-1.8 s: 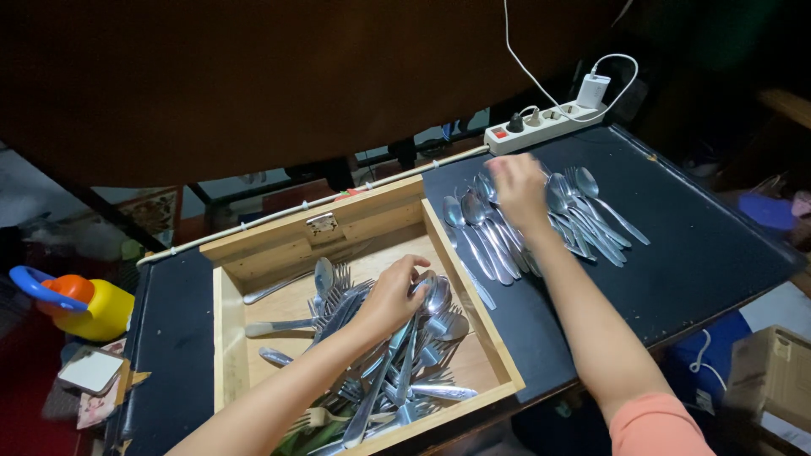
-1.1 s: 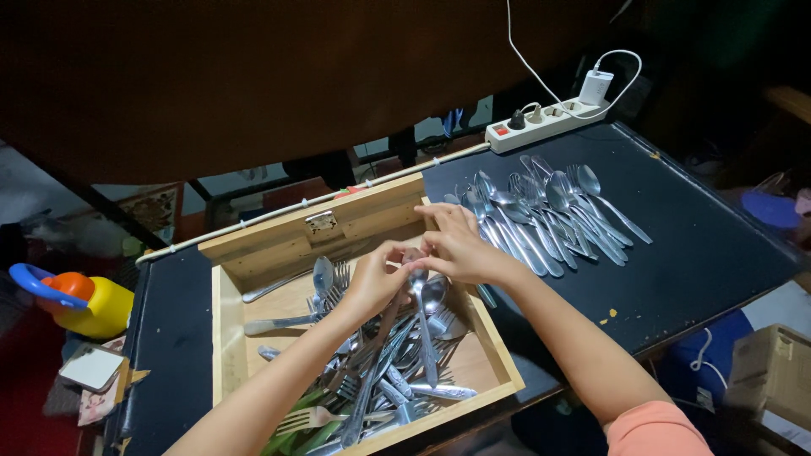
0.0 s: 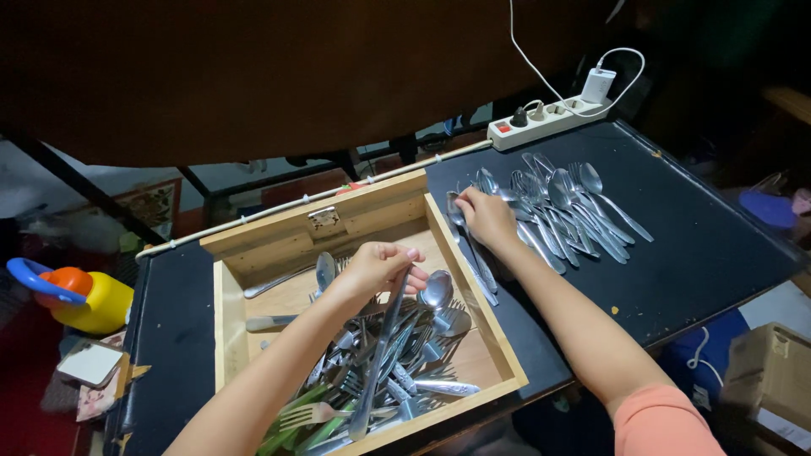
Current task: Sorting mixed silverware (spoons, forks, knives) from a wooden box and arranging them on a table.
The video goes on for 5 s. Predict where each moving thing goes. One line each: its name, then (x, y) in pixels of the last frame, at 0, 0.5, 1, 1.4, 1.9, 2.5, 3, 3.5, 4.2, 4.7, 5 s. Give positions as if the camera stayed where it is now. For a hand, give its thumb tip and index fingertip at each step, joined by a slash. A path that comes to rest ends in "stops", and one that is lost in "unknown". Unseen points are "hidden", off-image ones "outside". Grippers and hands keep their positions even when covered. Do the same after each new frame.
steel table knife: (379, 352) (388, 307) (395, 248) (558, 167) (629, 197) (612, 204) stops
steel spoon: hidden (408, 326) (408, 326) (408, 326) (408, 326) (409, 317) (401, 319) (397, 263) (489, 169) (543, 218) (544, 217)
steel spoon: hidden hidden hidden hidden hidden hidden hidden hidden (411, 323) (408, 322) (401, 309)
left hand: (414, 250)/(419, 259) (366, 207)/(376, 211) (316, 188)/(345, 182) (364, 213)/(376, 208) (388, 228)/(402, 224) (435, 291)/(423, 261) (426, 286)/(418, 282) (395, 232)/(406, 225) (426, 262)/(415, 231) (433, 299)/(426, 278) (420, 276)/(417, 269)
right hand: (457, 204)/(461, 205) (426, 212)/(420, 214) (409, 261)/(395, 263) (560, 167)/(557, 160) (623, 202)/(622, 183) (607, 180)/(605, 173) (455, 200)/(440, 190) (404, 244)/(412, 251) (484, 165)/(466, 160) (543, 188)/(547, 180) (538, 194)/(547, 176)

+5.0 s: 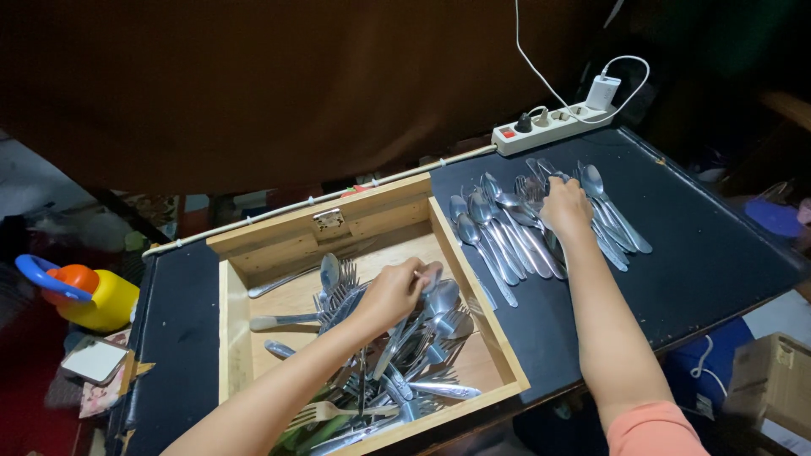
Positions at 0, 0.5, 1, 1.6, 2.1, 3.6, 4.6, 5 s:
steel spoon: (408, 314) (403, 273) (395, 247) (598, 182) (625, 195) (621, 197) hidden hidden
steel spoon: (422, 326) (422, 326) (422, 326) (422, 326) (415, 325) (408, 250) (627, 206) (633, 210)
steel spoon: hidden hidden hidden hidden (415, 326) (389, 277) (391, 276) (380, 254)
left hand: (427, 282)/(423, 274) (381, 218)/(385, 204) (362, 219)/(362, 199) (439, 286)/(429, 268) (448, 307)/(433, 287) (402, 227)/(405, 242) (395, 237)/(406, 227) (352, 211)/(365, 200)
right hand: (546, 201)/(555, 183) (468, 184)/(458, 188) (408, 266)/(407, 264) (600, 179)/(591, 168) (625, 200)/(624, 182) (416, 235)/(428, 250) (610, 181)/(622, 169) (543, 158)/(539, 147)

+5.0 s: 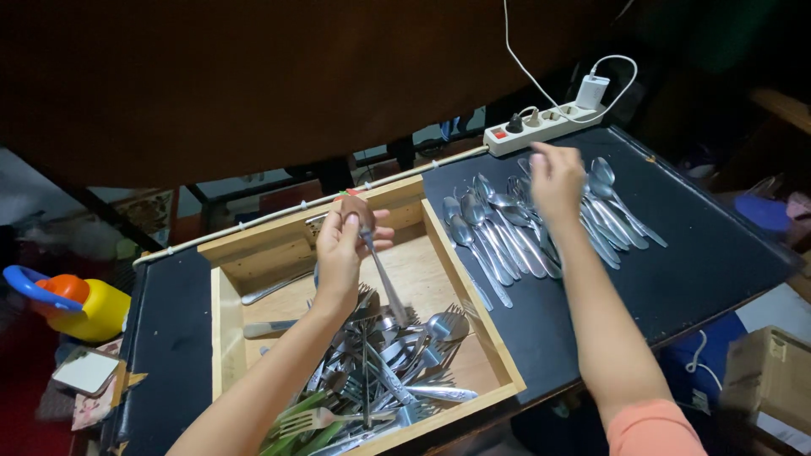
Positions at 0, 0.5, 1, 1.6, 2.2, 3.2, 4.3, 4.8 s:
steel spoon: (376, 257) (382, 267) (463, 178) (616, 206) (622, 216) stops
steel spoon: hidden hidden hidden (423, 342) (423, 341) (391, 302) (533, 206) (485, 230)
steel spoon: hidden hidden hidden hidden hidden (386, 305) (395, 280) (400, 279)
left hand: (347, 214)/(360, 203) (356, 218)/(366, 201) (402, 234)/(410, 222) (429, 296)/(424, 278) (421, 389)/(439, 304) (413, 288)/(388, 290) (411, 275)/(407, 283) (409, 273)/(408, 273)
right hand: (538, 157)/(533, 146) (391, 272)/(386, 284) (458, 189)/(451, 182) (596, 207)/(604, 189) (562, 179)/(567, 173) (408, 281)/(401, 253) (571, 140)/(544, 156) (472, 188)/(471, 199)

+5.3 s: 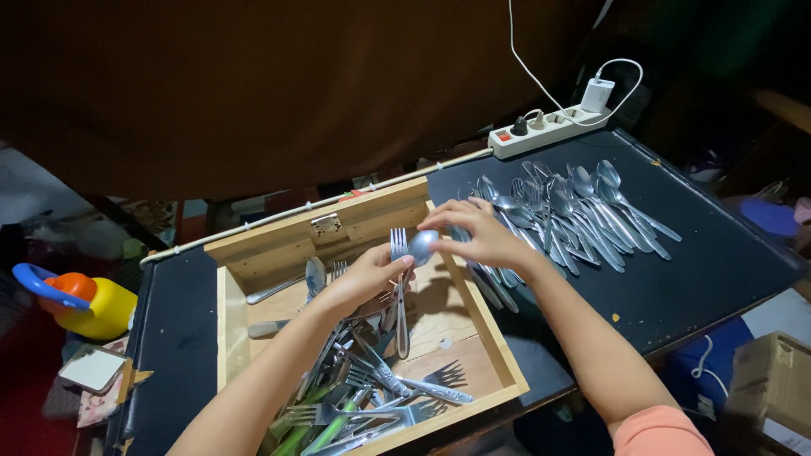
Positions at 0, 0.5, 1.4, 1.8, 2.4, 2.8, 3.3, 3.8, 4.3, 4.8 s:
steel spoon: (404, 275) (403, 275) (480, 204) (509, 213) hidden hidden hidden hidden hidden hidden
steel spoon: hidden hidden (401, 268) (403, 268) (407, 265) (430, 240) (527, 190) (517, 206) stops
steel fork: (400, 290) (401, 298) (401, 303) (401, 302) (403, 300) (405, 292) (398, 295) (397, 294) (408, 257) (501, 206)
left hand: (408, 256)/(410, 259) (411, 254)/(416, 265) (418, 256)/(425, 261) (415, 256)/(422, 261) (414, 251)/(426, 256) (412, 245)/(422, 253) (402, 237)/(418, 246) (388, 226)/(403, 240) (364, 211)/(383, 207) (401, 231)/(417, 229)
right hand: (427, 250)/(423, 227) (440, 242)/(432, 238) (516, 150)/(512, 152) (488, 167)/(484, 172) (449, 202)/(434, 206) (453, 200)/(444, 215) (514, 155)/(513, 164) (505, 188)/(498, 167) (418, 239)/(405, 249) (489, 167)/(451, 192)

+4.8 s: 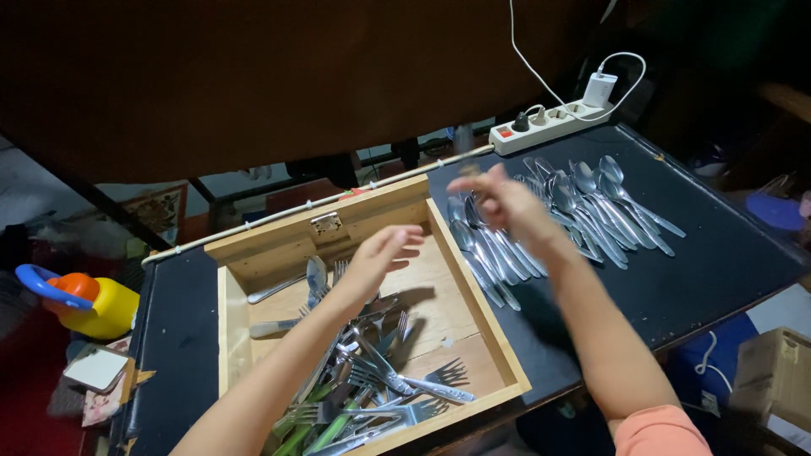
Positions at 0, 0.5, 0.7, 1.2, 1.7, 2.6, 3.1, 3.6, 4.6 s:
steel fork: (504, 203) (661, 188) (650, 193) (615, 204) (614, 199) hidden hidden hidden hidden
small round steel spoon: hidden hidden hidden hidden hidden hidden hidden (405, 356) (590, 154)
left hand: (403, 229)/(419, 226) (428, 278)/(433, 272) (430, 291)/(435, 282) (436, 300)/(435, 289) (436, 305)/(433, 291) (390, 282)/(385, 274) (393, 309)/(390, 299) (396, 294)/(391, 302) (401, 273)/(399, 289)
right hand: (493, 163)/(454, 188) (649, 199)/(655, 177) (639, 202)/(633, 182) (605, 198)/(594, 188) (618, 204)/(637, 203) (400, 302)/(414, 288) (419, 358)/(411, 334) (423, 365)/(424, 354) (611, 121)/(588, 127)

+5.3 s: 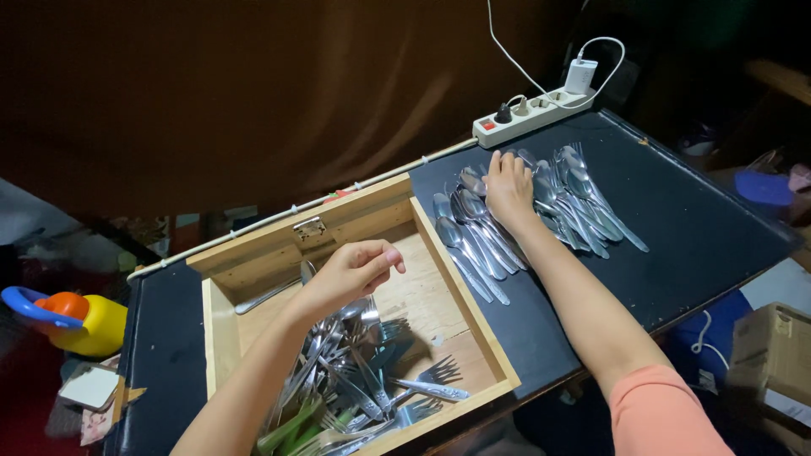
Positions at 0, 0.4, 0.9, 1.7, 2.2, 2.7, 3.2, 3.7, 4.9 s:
small round steel spoon: (504, 184) (499, 178) (488, 169) stops
steel table knife: (310, 345) (286, 349) (401, 224) (634, 184) (613, 202) (604, 199) stops
steel fork: hidden hidden hidden hidden hidden hidden (373, 344) (377, 306) (381, 240)
fork with patterned handle: (419, 385) (419, 385) (419, 385) (419, 385) (419, 385) (418, 356) (397, 352) stops
left hand: (395, 253)/(399, 270) (362, 227)/(382, 242) (239, 210)/(256, 164) (383, 257)/(384, 254) (418, 382)/(421, 322) (406, 372)/(409, 338) (387, 305)/(388, 299) (389, 277)/(394, 245) (370, 225)/(353, 214)
right hand: (485, 178)/(497, 151) (409, 212)/(396, 207) (410, 235)/(408, 264) (627, 187)/(623, 166) (605, 167)/(604, 159) (428, 236)/(402, 224) (410, 298)/(410, 283) (397, 271)/(404, 268) (398, 252)/(396, 260)

